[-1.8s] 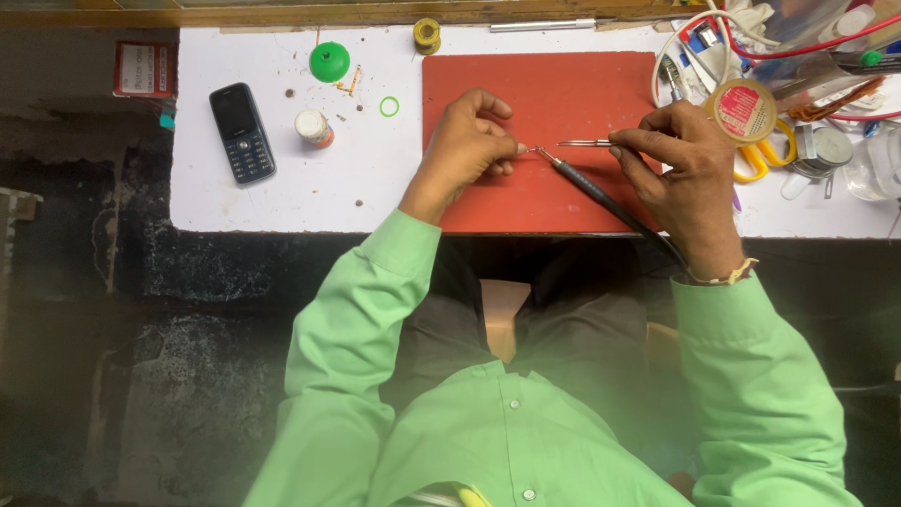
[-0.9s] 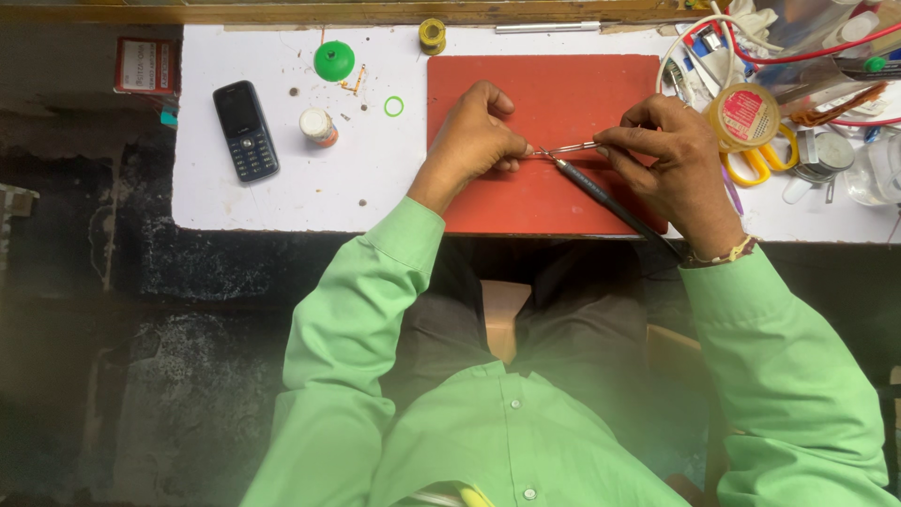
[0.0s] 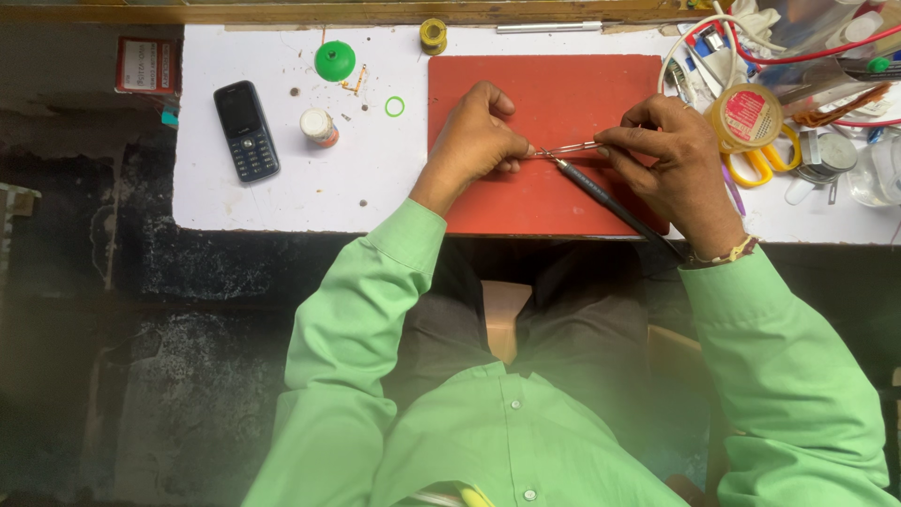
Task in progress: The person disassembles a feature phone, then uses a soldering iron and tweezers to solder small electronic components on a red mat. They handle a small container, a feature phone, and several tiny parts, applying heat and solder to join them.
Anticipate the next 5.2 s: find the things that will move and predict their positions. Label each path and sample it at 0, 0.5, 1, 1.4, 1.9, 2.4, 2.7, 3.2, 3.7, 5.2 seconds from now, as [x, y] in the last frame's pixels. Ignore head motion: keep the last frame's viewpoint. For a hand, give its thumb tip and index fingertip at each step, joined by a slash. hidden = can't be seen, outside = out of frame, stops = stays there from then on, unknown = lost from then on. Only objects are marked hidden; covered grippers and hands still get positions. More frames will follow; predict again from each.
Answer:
metal tweezers: [588, 145] [608, 139] [616, 158] [568, 209] [555, 195] [555, 195] [555, 195] [556, 195] [558, 195] [566, 190]
right hand: [605, 149]/[605, 138] [618, 145]/[617, 134] [624, 167]/[632, 158] [565, 216]/[576, 216] [552, 203]/[561, 203] [554, 202]/[561, 202] [554, 201]/[561, 201] [552, 200]/[561, 202] [555, 201]/[562, 202] [566, 193]/[572, 189]

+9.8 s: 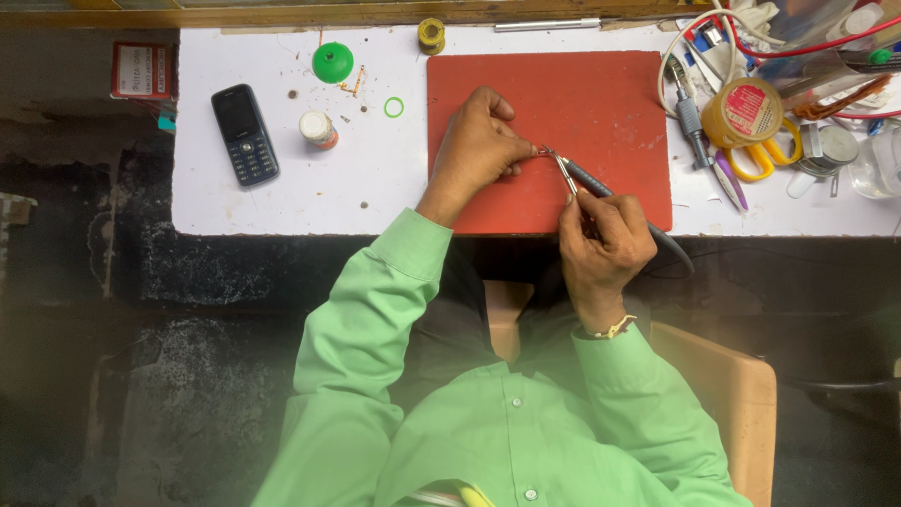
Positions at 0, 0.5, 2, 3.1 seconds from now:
metal tweezers: [574, 192] [573, 192] [671, 253] [637, 131]
tiny electronic component with wires: [543, 151] [543, 151] [500, 125] [507, 111]
left hand: [531, 143]/[508, 115] [531, 144]/[507, 117] [494, 116]/[476, 98] [441, 150]/[430, 126]
right hand: [573, 195]/[580, 193] [572, 194]/[579, 192] [673, 255]/[689, 251] unknown

